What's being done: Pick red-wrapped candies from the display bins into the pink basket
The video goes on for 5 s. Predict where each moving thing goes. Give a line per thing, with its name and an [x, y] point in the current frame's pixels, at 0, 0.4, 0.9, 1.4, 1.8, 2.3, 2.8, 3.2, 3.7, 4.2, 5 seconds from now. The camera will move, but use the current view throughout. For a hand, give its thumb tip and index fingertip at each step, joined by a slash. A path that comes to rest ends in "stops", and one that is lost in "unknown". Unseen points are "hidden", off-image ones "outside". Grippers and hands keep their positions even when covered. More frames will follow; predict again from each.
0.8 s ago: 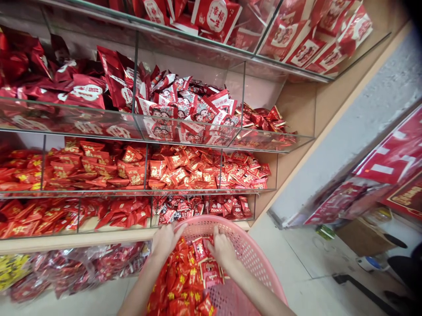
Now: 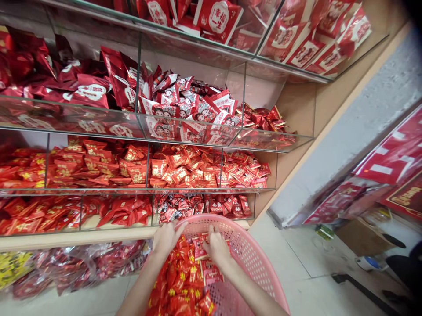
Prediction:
pink plastic basket: [216, 270] [216, 268] [215, 263] [216, 259] [216, 260] [216, 261] [215, 261] [216, 261] [216, 262] [215, 264] [214, 269]
handful of red-and-white wrapped candies: hidden hidden hidden hidden hidden hidden [243, 171] [244, 174] [259, 175] [251, 177] [230, 231]
right hand: [208, 242]/[208, 230] [193, 241]/[197, 230] [231, 179]/[230, 182] [224, 166]/[227, 163] [222, 169]/[227, 168] [223, 170]/[225, 176] [223, 168]/[226, 165] [237, 162]/[238, 164] [251, 170]/[251, 172] [243, 172]/[245, 173] [230, 228]/[224, 225]

